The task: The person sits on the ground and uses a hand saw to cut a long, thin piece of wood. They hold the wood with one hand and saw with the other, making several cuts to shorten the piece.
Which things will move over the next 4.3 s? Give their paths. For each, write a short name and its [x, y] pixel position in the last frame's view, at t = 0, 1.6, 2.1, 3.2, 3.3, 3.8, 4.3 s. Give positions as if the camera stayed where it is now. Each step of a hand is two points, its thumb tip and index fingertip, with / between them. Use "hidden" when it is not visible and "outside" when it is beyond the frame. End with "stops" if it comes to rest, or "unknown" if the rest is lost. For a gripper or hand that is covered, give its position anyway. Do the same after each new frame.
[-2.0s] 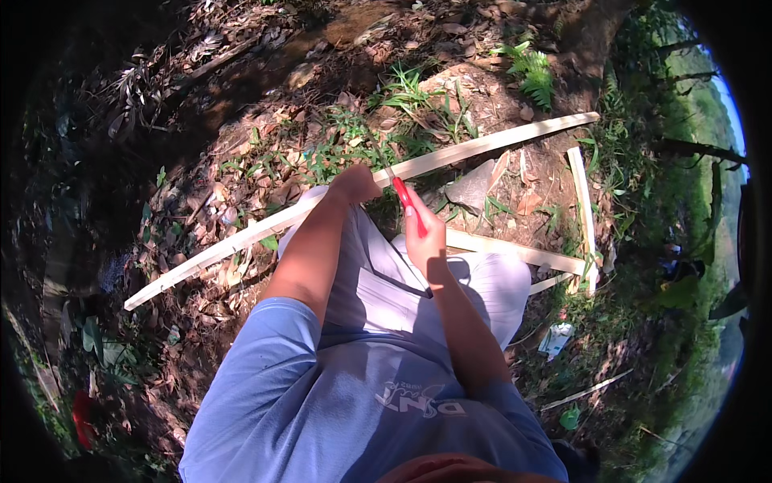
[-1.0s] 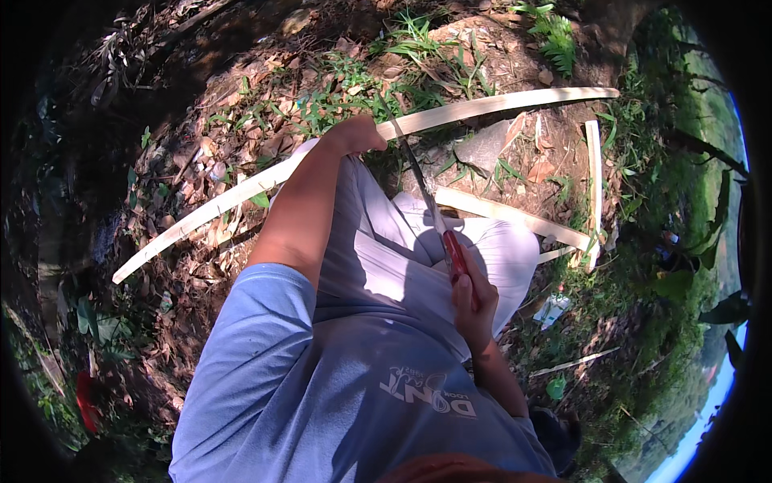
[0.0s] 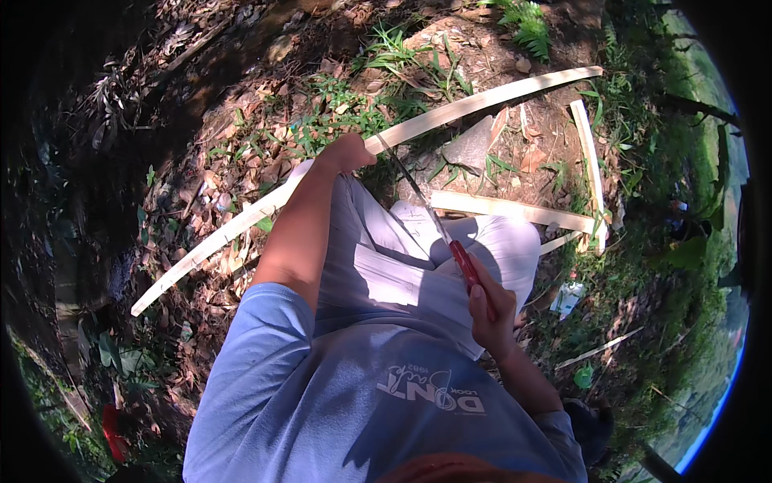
red-handled hand saw: [434, 220] [387, 136] [427, 201] [428, 189] [423, 195] [383, 141] [392, 154]
left hand: [372, 163]/[356, 165] [363, 151]/[357, 146] [365, 151]/[357, 147] [360, 149]/[355, 141] [360, 149]/[355, 142] [363, 152]/[357, 150] [364, 153]/[353, 152]
right hand: [476, 284]/[472, 254] [410, 181]/[410, 162] [463, 258]/[461, 233] [470, 228]/[460, 207] [461, 248]/[456, 221] [411, 175]/[408, 155] [418, 201]/[417, 178]

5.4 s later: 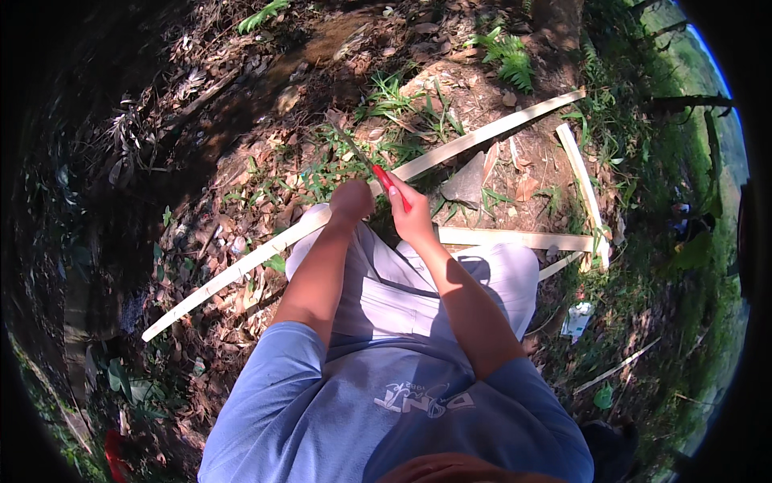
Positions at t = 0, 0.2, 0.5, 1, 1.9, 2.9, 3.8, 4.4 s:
long pale wooden strip: [372, 190] [368, 186] [374, 197] [380, 205] [378, 198] [380, 198] [376, 198] [372, 204]
red-handled hand saw: [369, 165] [383, 184] [429, 244] [413, 224] [432, 246] [437, 257] [420, 237] [368, 170]
left hand: [366, 199]/[360, 197] [370, 200]/[360, 198] [382, 214]/[366, 218] [373, 212]/[370, 210] [373, 210]/[369, 208] [377, 211]/[370, 212] [376, 212]/[369, 215] [371, 204]/[368, 203]
right hand: [390, 189]/[389, 174] [406, 225]/[404, 205] [456, 296]/[455, 271] [440, 266]/[439, 241] [475, 296]/[471, 274] [479, 307]/[473, 285] [453, 277]/[449, 257] [390, 184]/[390, 173]

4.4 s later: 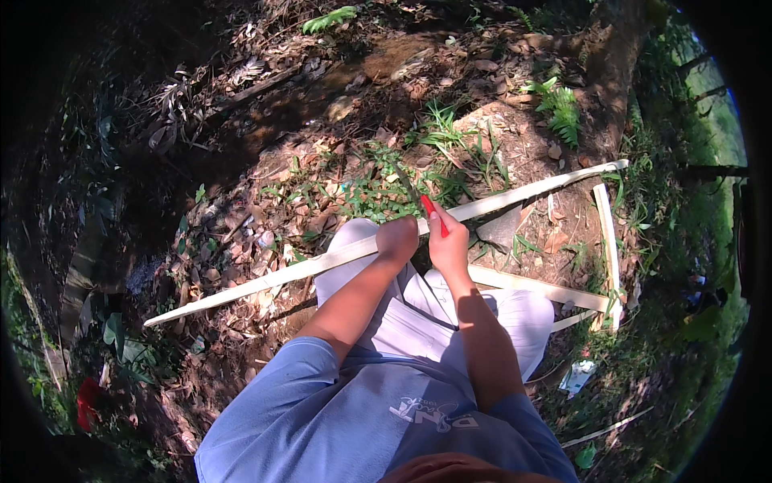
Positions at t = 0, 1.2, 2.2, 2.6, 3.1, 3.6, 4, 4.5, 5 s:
red-handled hand saw: [419, 198] [452, 257] [437, 231] [439, 236] [437, 222] [450, 270] [451, 283] [444, 262] [451, 259]
left hand: [412, 229]/[409, 228] [415, 233]/[416, 233] [413, 237]/[405, 238] [416, 243]/[407, 244] [415, 234]/[401, 227] [409, 228]/[399, 220] [405, 229]/[401, 224] stops
right hand: [437, 216]/[438, 205] [485, 297]/[483, 277] [457, 273]/[458, 253] [463, 277]/[460, 259] [452, 264]/[455, 245] [471, 316]/[475, 295] [479, 337]/[482, 311] [459, 304]/[464, 281] [473, 296]/[475, 279]

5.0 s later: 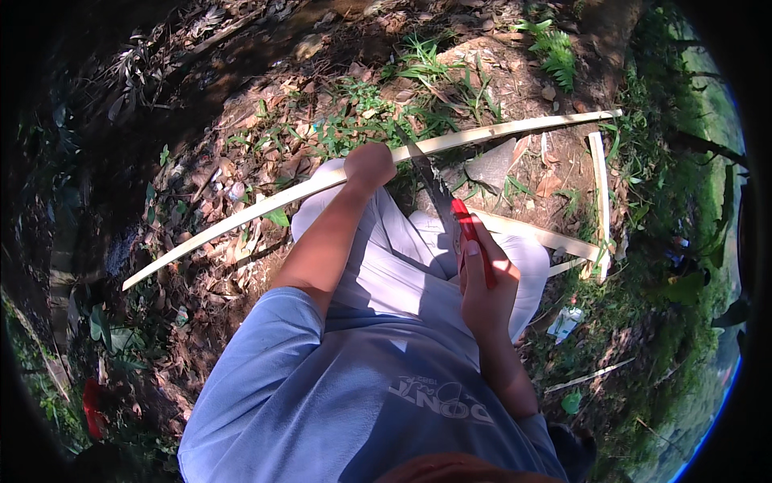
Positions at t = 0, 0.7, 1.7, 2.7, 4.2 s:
red-handled hand saw: [444, 203] [441, 199] [505, 232] [419, 133] [411, 132]
left hand: [382, 165]/[381, 164] [382, 163]/[381, 163] [385, 165]/[380, 161] [396, 175]/[388, 172] [393, 169]/[391, 166]
right hand: [471, 245]/[471, 225] [480, 232]/[474, 211] [540, 328]/[539, 290] [434, 163]/[435, 147] [422, 151]/[424, 136]

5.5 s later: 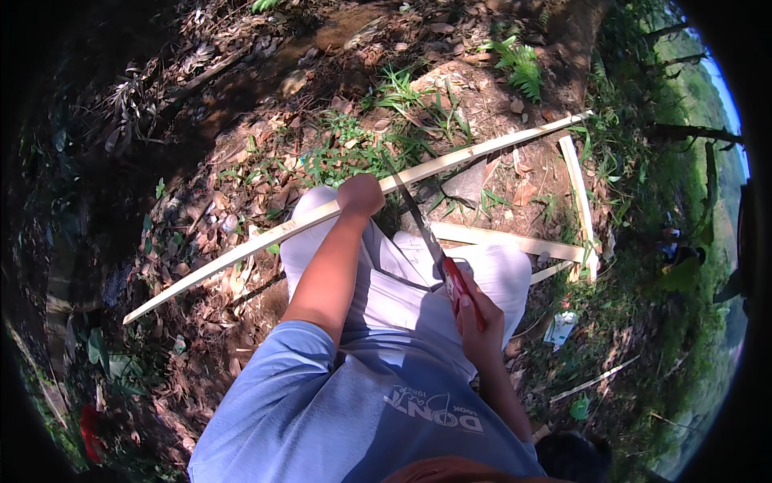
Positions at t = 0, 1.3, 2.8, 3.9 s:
red-handled hand saw: [432, 243] [405, 187] stops
right hand: [460, 298]/[461, 276] [419, 217]/[420, 201] [413, 228]/[415, 206] [418, 215]/[416, 198]

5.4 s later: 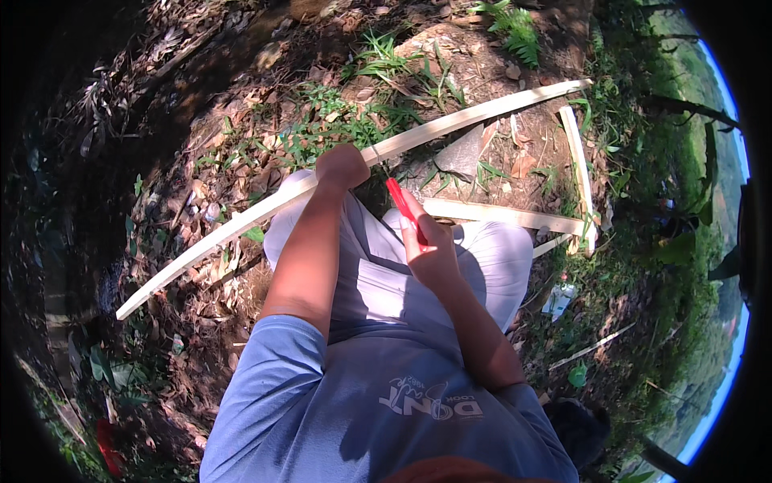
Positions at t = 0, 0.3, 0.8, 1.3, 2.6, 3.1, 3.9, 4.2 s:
long pale wooden strip: [364, 157] [359, 156] [370, 161] [357, 154] [393, 231] [399, 231] [374, 226] [380, 240]
red-handled hand saw: [387, 176] [352, 153] [386, 170] [529, 188] [487, 171] stops
left hand: [356, 168]/[351, 166] [353, 162]/[343, 163] [360, 161]/[356, 163] [356, 165]/[346, 160] [386, 253]/[374, 256] [393, 255]/[386, 260] [381, 249]/[375, 246] [393, 268]/[388, 262]
right hand: [402, 223]/[404, 196] [363, 182]/[369, 181] [396, 219]/[402, 187] [534, 236]/[548, 212] [448, 163]/[449, 173] [460, 168]/[462, 174] [451, 140]/[451, 143] [469, 148]/[465, 157]

